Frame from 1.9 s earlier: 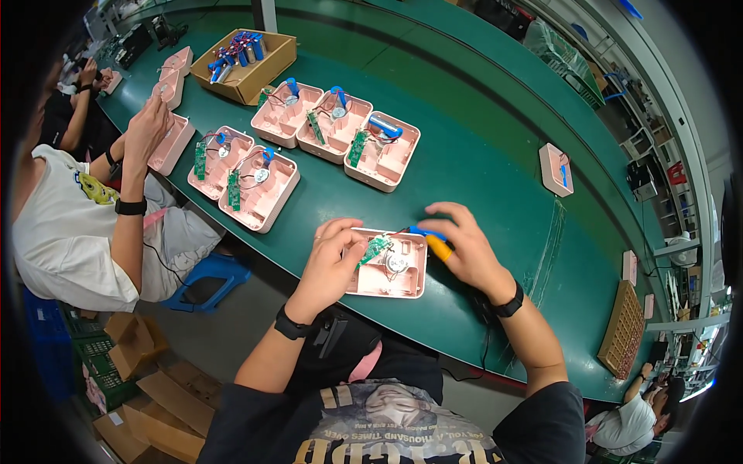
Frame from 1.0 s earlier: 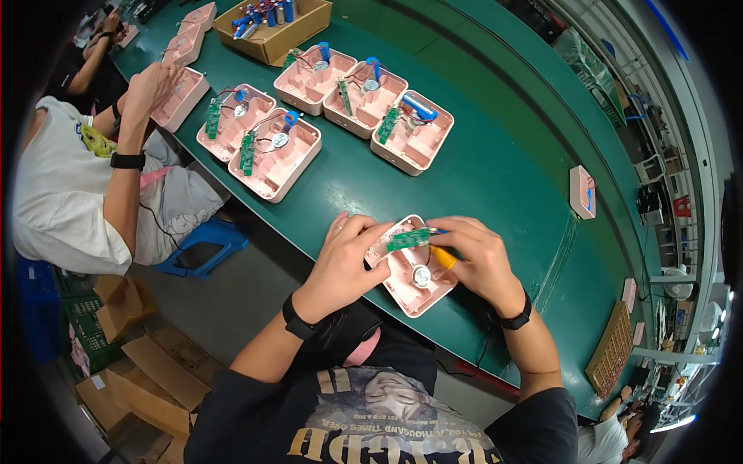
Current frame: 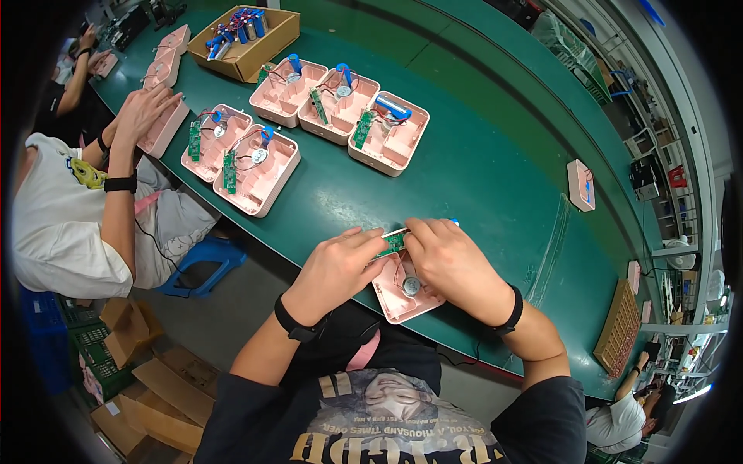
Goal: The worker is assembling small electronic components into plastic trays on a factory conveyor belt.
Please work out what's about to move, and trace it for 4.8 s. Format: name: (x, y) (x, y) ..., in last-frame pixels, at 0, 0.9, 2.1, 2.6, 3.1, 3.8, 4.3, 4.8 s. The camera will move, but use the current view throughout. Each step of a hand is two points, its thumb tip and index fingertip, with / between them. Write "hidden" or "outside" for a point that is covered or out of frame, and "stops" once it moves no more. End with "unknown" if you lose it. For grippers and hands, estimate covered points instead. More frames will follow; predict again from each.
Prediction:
pink plastic tray with wired circuit board and battery: (405, 276) (408, 277) (417, 265) (423, 259) (431, 262) (412, 263) (414, 270) (545, 146)
pink plastic tray with wired circuit board and battery: (389, 132) (389, 132) (389, 132) (389, 132) (389, 132) (389, 132) (389, 132) (390, 213)
left hand: (383, 260)/(380, 245) (383, 263)/(378, 254) (376, 263)/(371, 260) (374, 266)/(369, 264) (375, 268)/(370, 267) (377, 270)/(371, 268) (383, 191)/(372, 167) (365, 253)/(355, 227)
right hand: (419, 259)/(417, 240) (421, 257)/(419, 245) (442, 245)/(437, 228) (401, 293)/(405, 258) (442, 240)/(433, 223) (426, 257)/(422, 248) (398, 302)/(425, 246) (534, 151)/(556, 145)

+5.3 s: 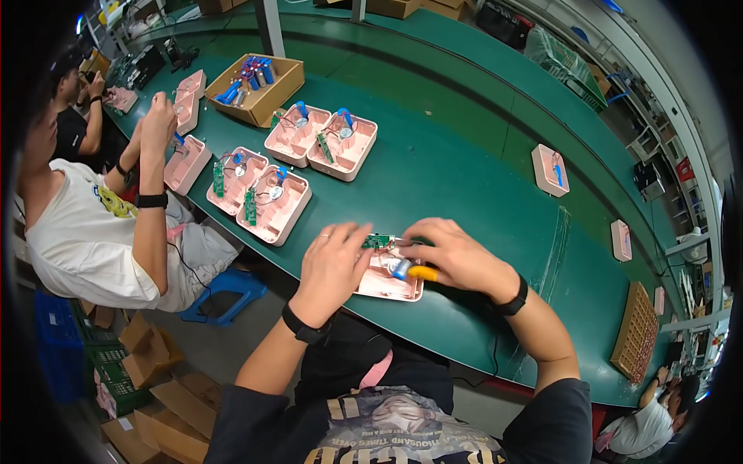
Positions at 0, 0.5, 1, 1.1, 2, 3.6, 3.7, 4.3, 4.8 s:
pink plastic tray with wired circuit board and battery: (385, 269) (391, 273) (386, 282) (389, 284) (392, 270) (399, 293) (400, 293) (382, 266) (379, 267)
left hand: (369, 254)/(364, 236) (368, 254)/(366, 242) (368, 248)/(367, 235) (369, 246)/(369, 235) (375, 305)/(372, 234) (383, 283)/(382, 276) (382, 283)/(381, 277) (357, 267)/(352, 261) (356, 265)/(352, 258)
right hand: (425, 267)/(413, 246) (422, 227)/(418, 207) (404, 264)/(390, 249) (401, 264)/(388, 249) (430, 250)/(431, 239) (425, 260)/(414, 248) (428, 254)/(415, 240) (423, 284)/(411, 273) (418, 289)/(413, 280)

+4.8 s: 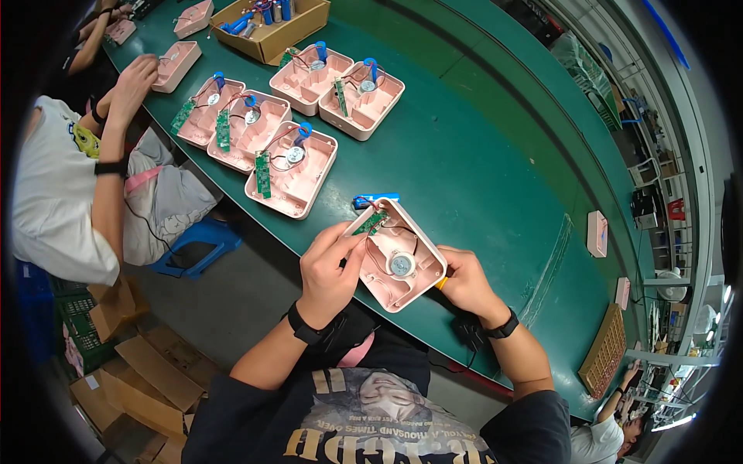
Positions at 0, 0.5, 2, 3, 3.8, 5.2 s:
pink plastic tray with wired circuit board and battery: (394, 254) (388, 255) (408, 259) (505, 176) (580, 178) (580, 178)
pink plastic tray with wired circuit board and battery: (291, 169) (291, 169) (291, 169) (304, 176) (404, 254) (395, 260)
left hand: (362, 243)/(358, 234) (365, 245)/(362, 239) (373, 262)/(366, 251) (304, 226)/(290, 211) (365, 220)/(374, 207) (378, 224)/(378, 214)
right hand: (421, 276)/(417, 264) (449, 257)/(442, 237) (420, 262)/(420, 245) (489, 203)/(513, 177) (468, 217)/(472, 198) (410, 249)/(402, 230)

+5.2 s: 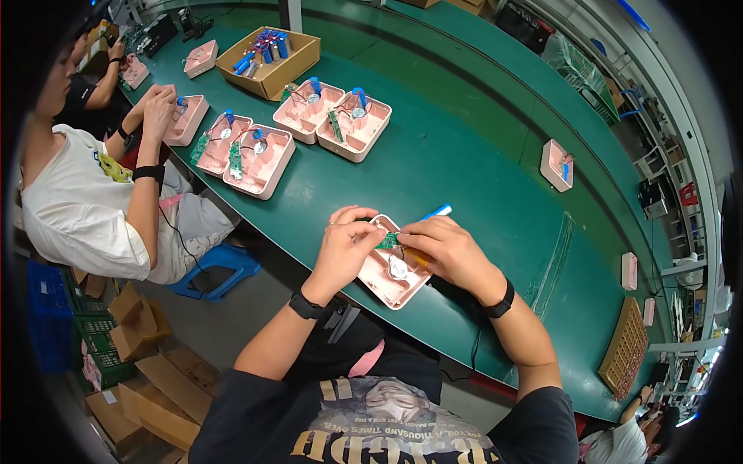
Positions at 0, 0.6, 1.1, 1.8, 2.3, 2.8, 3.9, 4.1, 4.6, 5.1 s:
pink plastic tray with wired circuit board and battery: (389, 262) (396, 273) (405, 278) (407, 269) (383, 236) (366, 242) (360, 238) (362, 236) (362, 230) (353, 220)
left hand: (381, 237)/(381, 228) (380, 265)/(380, 231) (391, 268)/(392, 252) (387, 264)/(389, 258) (357, 245)/(353, 244) (351, 247)/(351, 244) (361, 253)/(359, 248) (361, 252)/(359, 248) (362, 252)/(359, 249) (350, 252)/(347, 242)
right hand: (411, 258)/(402, 241) (430, 244)/(430, 233) (417, 264)/(411, 253) (429, 245)/(419, 228) (425, 279)/(412, 264) (406, 279)/(393, 270) (393, 272)/(394, 254) (394, 272)/(393, 254) (407, 237)/(402, 217) (410, 223)/(406, 210)

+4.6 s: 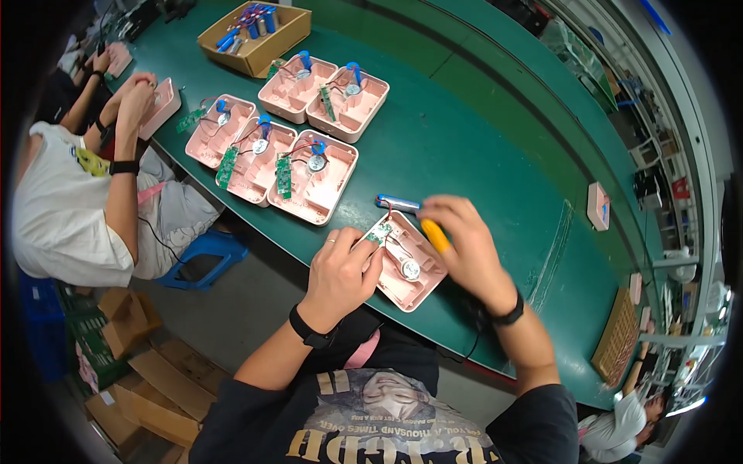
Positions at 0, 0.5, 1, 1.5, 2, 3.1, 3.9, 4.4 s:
pink plastic tray with wired circuit board and battery: (403, 260) (420, 263) (425, 277) (418, 279) (412, 270) (580, 179) stops
pink plastic tray with wired circuit board and battery: (313, 176) (313, 176) (313, 176) (313, 176) (320, 176) (394, 238) (401, 239) (398, 244)
left hand: (375, 254)/(371, 251) (366, 258)/(361, 248) (390, 246)/(398, 235) (381, 245)/(390, 240) (329, 223)/(331, 208) (373, 224)/(367, 209) (377, 210)/(375, 213) (378, 210)/(377, 215)
right hand: (423, 237)/(417, 216) (426, 223)/(420, 208) (423, 260)/(420, 243) (420, 261)/(413, 247) (399, 309)/(411, 251) (419, 239)/(415, 213) (436, 210)/(429, 189) (414, 230)/(404, 216)

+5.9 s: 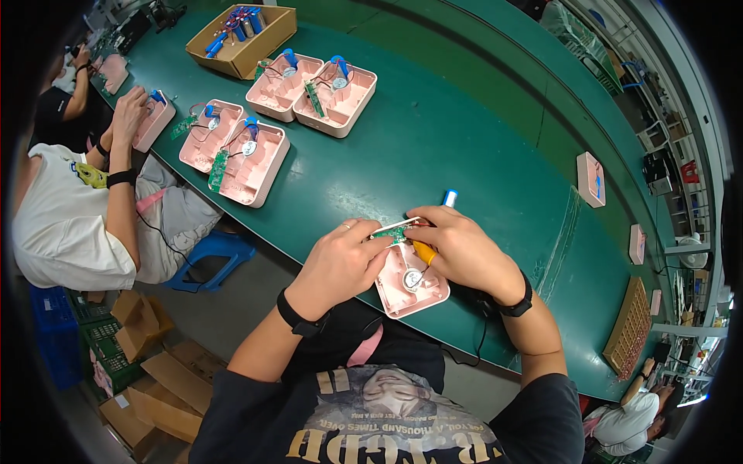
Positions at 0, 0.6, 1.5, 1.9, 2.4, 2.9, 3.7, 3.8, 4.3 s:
pink plastic tray with wired circuit board and battery: (409, 268) (405, 265) (378, 237) (366, 234) (356, 241) (359, 250) stops
left hand: (382, 252)/(387, 241) (376, 250)/(379, 239) (343, 233)/(343, 222) (332, 230)/(332, 217) (328, 239)/(327, 227) (333, 248)/(331, 238) (334, 241)/(338, 229) (346, 239)/(357, 228) (350, 247)/(367, 238)
right hand: (419, 245)/(409, 231) (435, 220)/(423, 202) (405, 254)/(395, 243) (399, 261)/(393, 252) (400, 235)/(389, 219) (365, 270)/(366, 240) (385, 228)/(389, 208) (381, 235)/(386, 215) (386, 237)/(395, 218)

